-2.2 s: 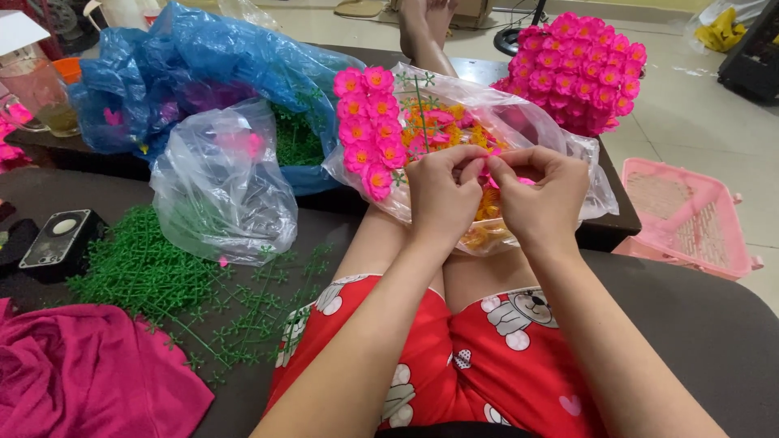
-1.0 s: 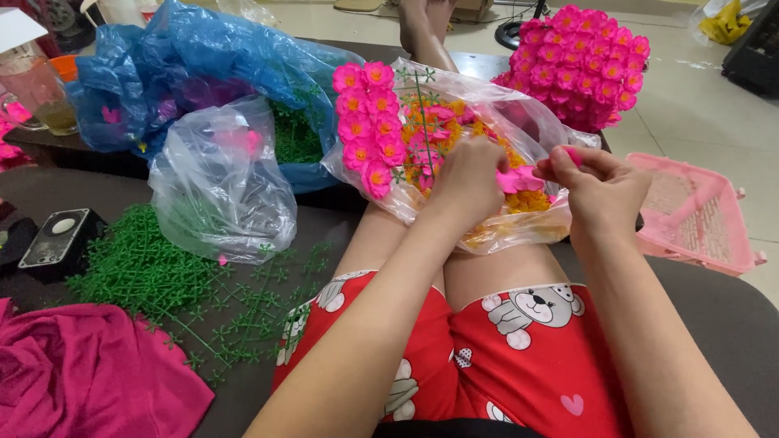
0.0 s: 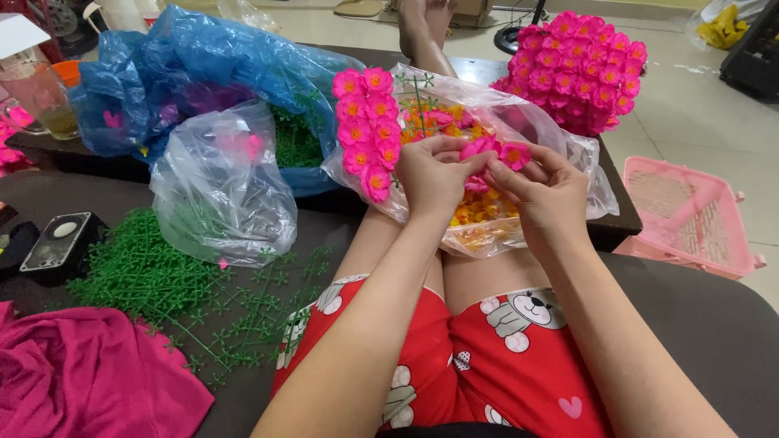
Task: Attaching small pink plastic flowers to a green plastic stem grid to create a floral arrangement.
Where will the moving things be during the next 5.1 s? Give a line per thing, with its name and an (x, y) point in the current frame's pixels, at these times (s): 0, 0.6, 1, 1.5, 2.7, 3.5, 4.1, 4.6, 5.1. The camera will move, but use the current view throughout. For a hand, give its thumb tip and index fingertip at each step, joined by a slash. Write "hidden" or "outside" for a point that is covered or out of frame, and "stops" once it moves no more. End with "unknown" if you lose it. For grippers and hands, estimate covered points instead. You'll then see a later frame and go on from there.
pink flower with yellow center: (515, 155) (538, 139) (533, 152) (512, 149) (498, 157) (493, 160) (499, 161) (546, 151) (520, 152)
pink petal piece: (480, 150) (481, 158) (486, 164) (476, 164) (468, 154) (486, 161) (498, 163) hidden hidden
pink petal piece: hidden hidden hidden hidden hidden hidden hidden (462, 190) (443, 157)
left hand: (493, 154)/(465, 142) (472, 150)/(457, 139) (495, 154)/(473, 144) (490, 148)/(466, 151) (461, 148)/(463, 148) (483, 149)/(492, 141) (486, 156)/(481, 141) (474, 201)/(456, 180) (439, 151)/(435, 145)
right hand: (489, 160)/(511, 140) (499, 147)/(533, 123) (496, 158)/(523, 141) (479, 173)/(511, 130) (489, 159)/(503, 144) (487, 163)/(499, 157) (485, 152)/(493, 147) (547, 144)/(542, 151) (509, 150)/(524, 141)

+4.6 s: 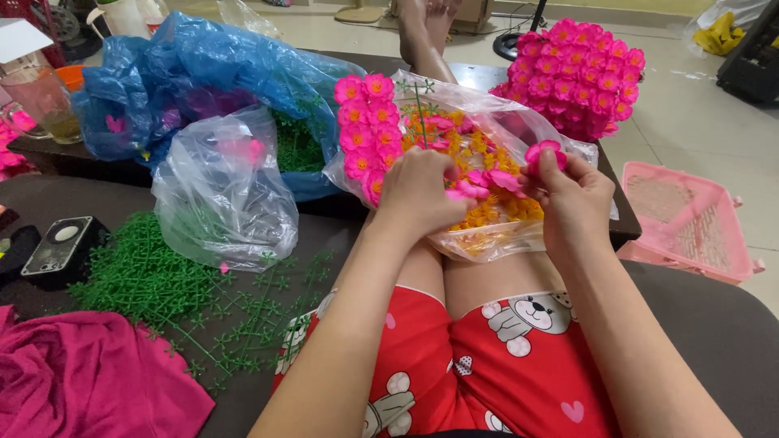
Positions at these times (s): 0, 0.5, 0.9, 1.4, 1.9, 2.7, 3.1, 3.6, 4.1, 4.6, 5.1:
green stem grid with pink flowers: (379, 135) (379, 135) (379, 135) (379, 135) (379, 135) (379, 135) (379, 135) (379, 135) (386, 133) (381, 139) (430, 132)
pink flower with yellow center: (545, 156) (519, 157) (471, 172) (476, 171) (474, 178) (481, 175) (490, 171) (499, 166) (489, 169) (484, 167) (428, 199)
pink petal piece: (463, 193) (444, 161) (462, 170) (471, 173) hidden hidden hidden hidden hidden hidden hidden
left hand: (474, 205)/(457, 184) (440, 156)/(436, 149) (460, 150)/(462, 146) (469, 156)/(473, 150) (472, 166)/(472, 163) (467, 128)/(480, 164) (449, 112)/(460, 149) (429, 195)/(417, 212) (403, 173)/(386, 189) (411, 175)/(394, 184) (424, 188)/(421, 177)
right hand: (546, 149)/(541, 155) (509, 155)/(524, 146) (468, 179)/(484, 160) (474, 180)/(486, 165) (474, 188)/(479, 177) (475, 181)/(501, 147) (490, 166)/(498, 165) (492, 159)/(503, 158) (476, 158)/(491, 159) (474, 163)/(485, 156) (428, 206)/(441, 187)

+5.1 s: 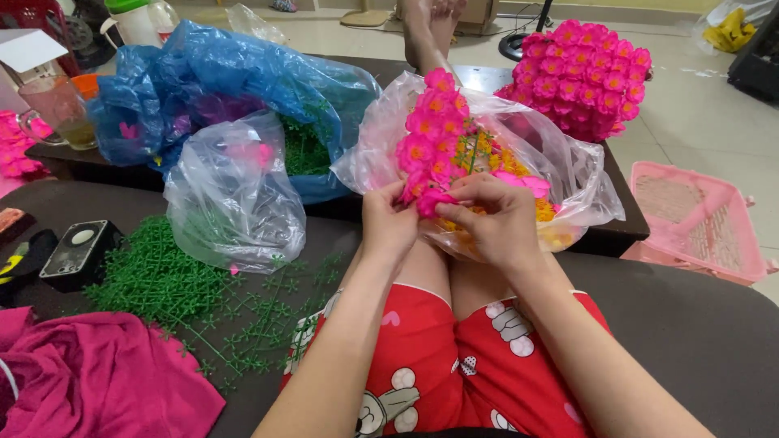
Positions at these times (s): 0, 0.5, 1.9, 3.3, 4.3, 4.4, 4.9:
green stem grid with pink flowers: (436, 136) (435, 154) (433, 155) (435, 167) (381, 170) stops
pink flower with yellow center: (435, 202) (436, 200) (430, 183) (445, 191) (388, 220) stops
left hand: (431, 191)/(428, 180) (435, 197)/(432, 174) (425, 204)/(419, 183) (409, 164)/(420, 157) (373, 179)/(346, 162) (379, 179)/(355, 160) (374, 167)/(341, 163)
right hand: (435, 209)/(447, 190) (437, 205)/(448, 192) (468, 171)/(479, 180) (442, 198)/(459, 169) (487, 202)/(483, 190) (484, 206)/(479, 193) (471, 206)/(474, 199)

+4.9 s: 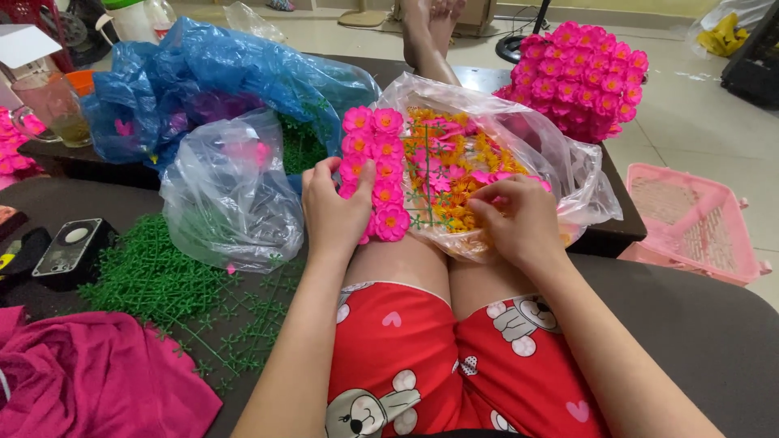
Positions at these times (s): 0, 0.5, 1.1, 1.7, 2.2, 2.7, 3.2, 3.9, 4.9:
small pink petal piece: hidden hidden (489, 156) (481, 170) (493, 164) (498, 166) (482, 162) stops
left hand: (374, 165)/(341, 161) (473, 178)/(466, 179) (489, 157)/(480, 164) (478, 167)/(474, 183) (486, 167)/(489, 184) (480, 178)/(499, 174) (489, 159)/(484, 165) (486, 158)/(482, 165) (479, 169)/(470, 163)
right hand: (471, 205)/(474, 197) (527, 168)/(533, 163) (529, 166)/(524, 160) (486, 173)/(491, 171) (481, 175)/(496, 171) (501, 169)/(504, 171) (483, 179)/(489, 162) (488, 179)/(491, 161) (485, 190)/(473, 164)

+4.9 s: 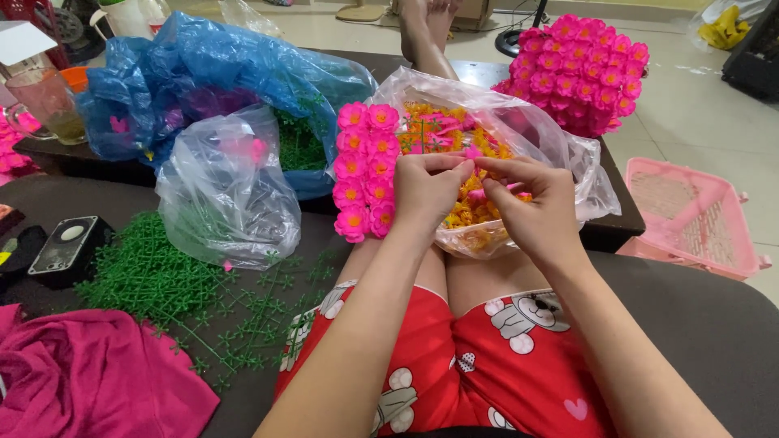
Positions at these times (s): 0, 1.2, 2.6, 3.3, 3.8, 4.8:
small pink petal piece: (472, 155) (475, 151) (487, 160) (497, 170) (492, 164) (488, 159)
left hand: (474, 163)/(466, 157) (483, 156)/(470, 158) (488, 163)/(477, 145) (477, 177)/(499, 174) (496, 156)/(486, 162) (494, 160)/(487, 160)
right hand: (480, 186)/(468, 158) (472, 178)/(477, 152) (482, 167)/(489, 164) (508, 164)/(496, 174) (504, 159)/(488, 162) (506, 163)/(490, 160)

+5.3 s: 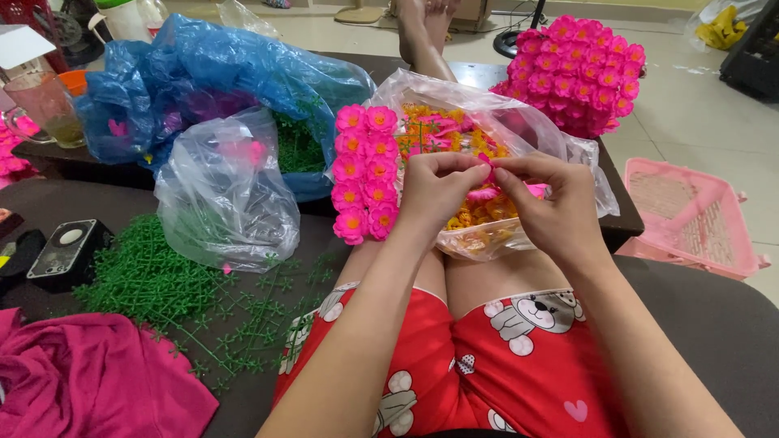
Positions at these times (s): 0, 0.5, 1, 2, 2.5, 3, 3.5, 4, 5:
left hand: (488, 167)/(486, 161) (489, 164)/(481, 161) (488, 165)/(484, 166) (484, 185)/(477, 182) (483, 183)/(479, 182) (462, 170)/(466, 173) (484, 160)/(469, 148) (470, 164)/(464, 158) (485, 169)/(481, 160)
right hand: (492, 170)/(486, 164) (491, 174)/(483, 166) (491, 173)/(479, 166) (485, 178)/(480, 180) (501, 173)/(498, 182) (501, 166)/(503, 159) (479, 159)/(479, 162) (488, 164)/(490, 155) (494, 163)/(500, 164)

